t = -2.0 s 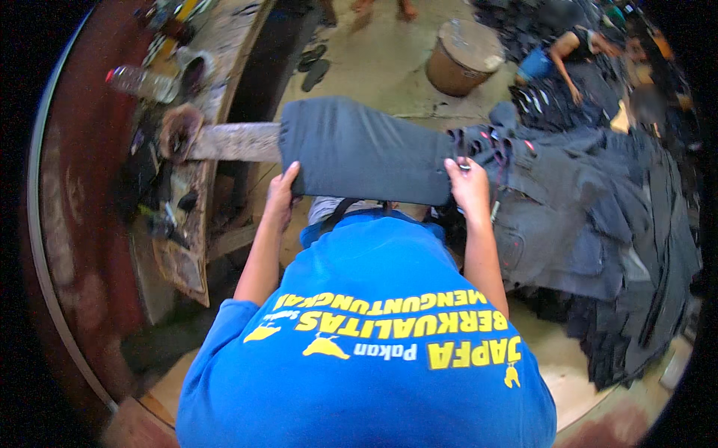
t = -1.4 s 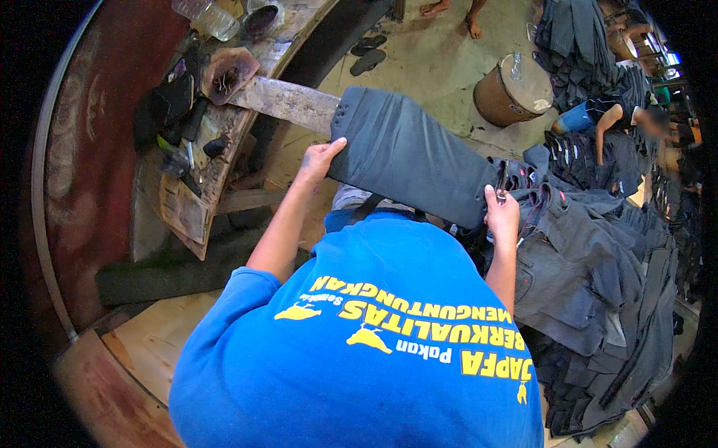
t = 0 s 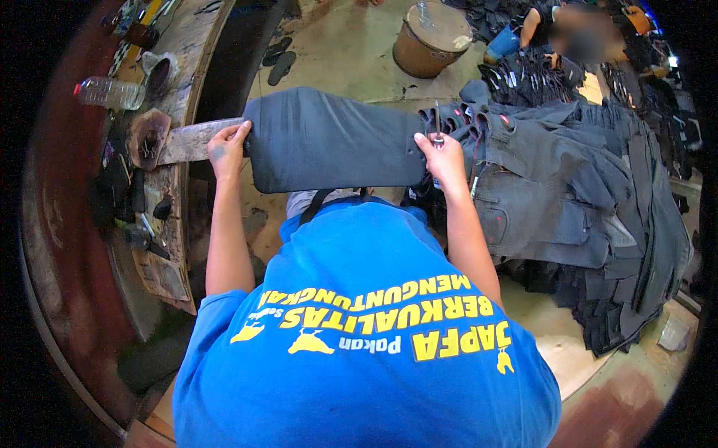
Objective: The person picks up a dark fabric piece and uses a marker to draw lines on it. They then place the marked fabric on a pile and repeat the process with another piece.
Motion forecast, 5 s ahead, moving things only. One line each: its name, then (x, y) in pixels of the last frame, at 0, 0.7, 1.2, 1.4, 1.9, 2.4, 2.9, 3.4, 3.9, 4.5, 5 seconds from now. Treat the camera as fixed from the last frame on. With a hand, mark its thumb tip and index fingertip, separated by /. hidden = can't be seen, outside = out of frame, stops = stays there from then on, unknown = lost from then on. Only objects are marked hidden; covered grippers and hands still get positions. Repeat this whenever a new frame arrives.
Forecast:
screwdriver with red and black handle: (436, 140) (436, 139) (440, 139) (442, 138) (436, 127) (325, 133) (326, 128) (332, 127) (285, 110) (343, 113) (350, 120)
left hand: (248, 123)/(242, 127) (252, 120)/(244, 127) (257, 153)/(265, 170) (268, 149)/(280, 160) (272, 150)/(282, 161) (273, 151)/(277, 172) (276, 115)/(280, 106) (278, 115)/(280, 105) (276, 111)/(281, 99) (283, 112)/(289, 102) (304, 125)/(305, 100)
right hand: (417, 137)/(427, 148) (418, 135)/(433, 138) (423, 134)/(433, 143) (425, 133)/(434, 142) (412, 130)/(434, 108) (321, 161)/(311, 106) (321, 160)/(316, 106) (324, 157)/(322, 104) (274, 132)/(273, 113) (332, 125)/(325, 109) (333, 131)/(327, 117)

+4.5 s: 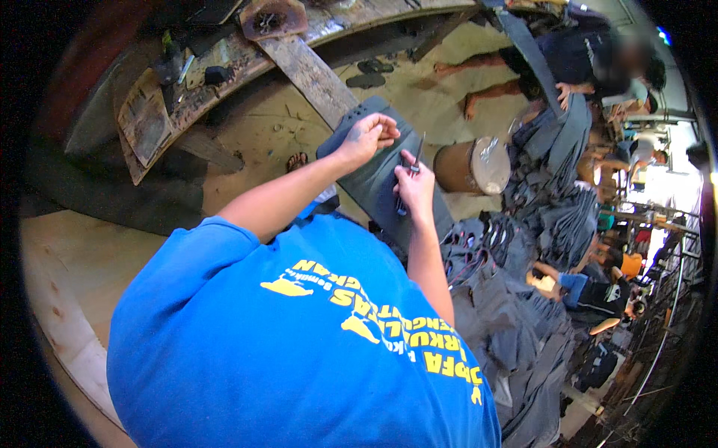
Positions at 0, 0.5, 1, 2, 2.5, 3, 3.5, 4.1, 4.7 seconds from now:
screwdriver with red and black handle: (413, 170) (415, 180) (403, 113) (372, 109) (368, 107) (367, 115) (371, 109) (379, 113) (372, 113)
left hand: (383, 127)/(393, 126) (385, 151)/(402, 137) (387, 155)/(399, 143) (382, 161)/(390, 156) (382, 163)/(392, 153) (384, 166)/(390, 161) (394, 166)/(403, 152) (389, 164)/(398, 157) (388, 162)/(395, 158)
right hand: (399, 170)/(404, 155) (398, 175)/(401, 162) (391, 111)/(395, 106) (363, 116)/(365, 112) (367, 114)/(364, 110) (372, 120)/(359, 102) (371, 114)/(357, 104) (366, 121)/(371, 115) (361, 119)/(366, 117)

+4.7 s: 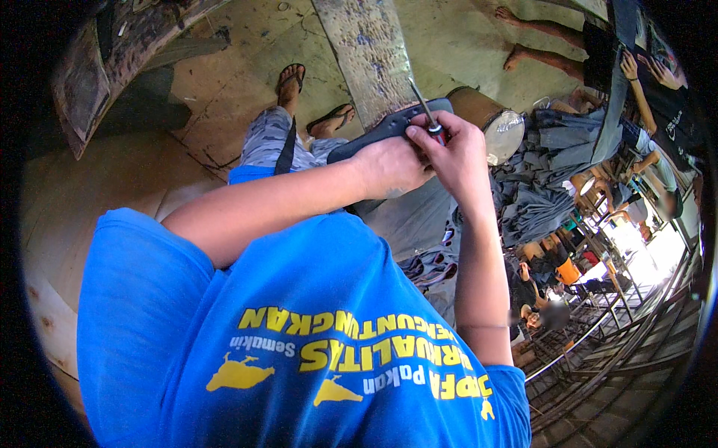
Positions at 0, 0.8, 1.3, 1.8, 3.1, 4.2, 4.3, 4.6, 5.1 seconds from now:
screwdriver with red and black handle: (434, 129) (502, 181) (469, 185) (440, 175) (445, 148) (445, 157) (446, 159) (450, 148) (452, 145)
left hand: (418, 178)/(427, 168) (411, 166)/(440, 154) (415, 166)/(443, 155) (411, 165)/(446, 156) (417, 169)/(437, 157) (414, 176)/(438, 162) (416, 177)/(441, 163) (418, 171)/(441, 156) (418, 173)/(441, 157)
right hand: (416, 131)/(423, 124) (479, 163)/(498, 161) (476, 181)/(494, 159) (441, 194)/(448, 172) (457, 167)/(464, 153) (448, 165)/(459, 159) (449, 160)/(460, 156) (443, 179)/(452, 152) (452, 177)/(446, 145)

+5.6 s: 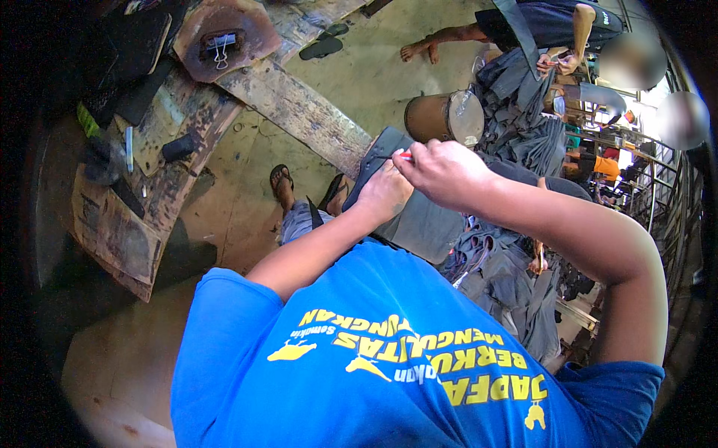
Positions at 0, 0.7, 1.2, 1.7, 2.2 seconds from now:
screwdriver with red and black handle: (404, 157) (411, 164) (195, 123) (198, 111) (198, 111)
left hand: (404, 187)/(412, 168) (410, 183)/(418, 163) (242, 203)/(239, 204) (143, 129)/(137, 121) (206, 116)/(192, 136)
right hand: (420, 175)/(406, 157) (408, 162)/(408, 167) (211, 116)/(202, 104) (335, 185)/(334, 169) (460, 263)/(457, 254)

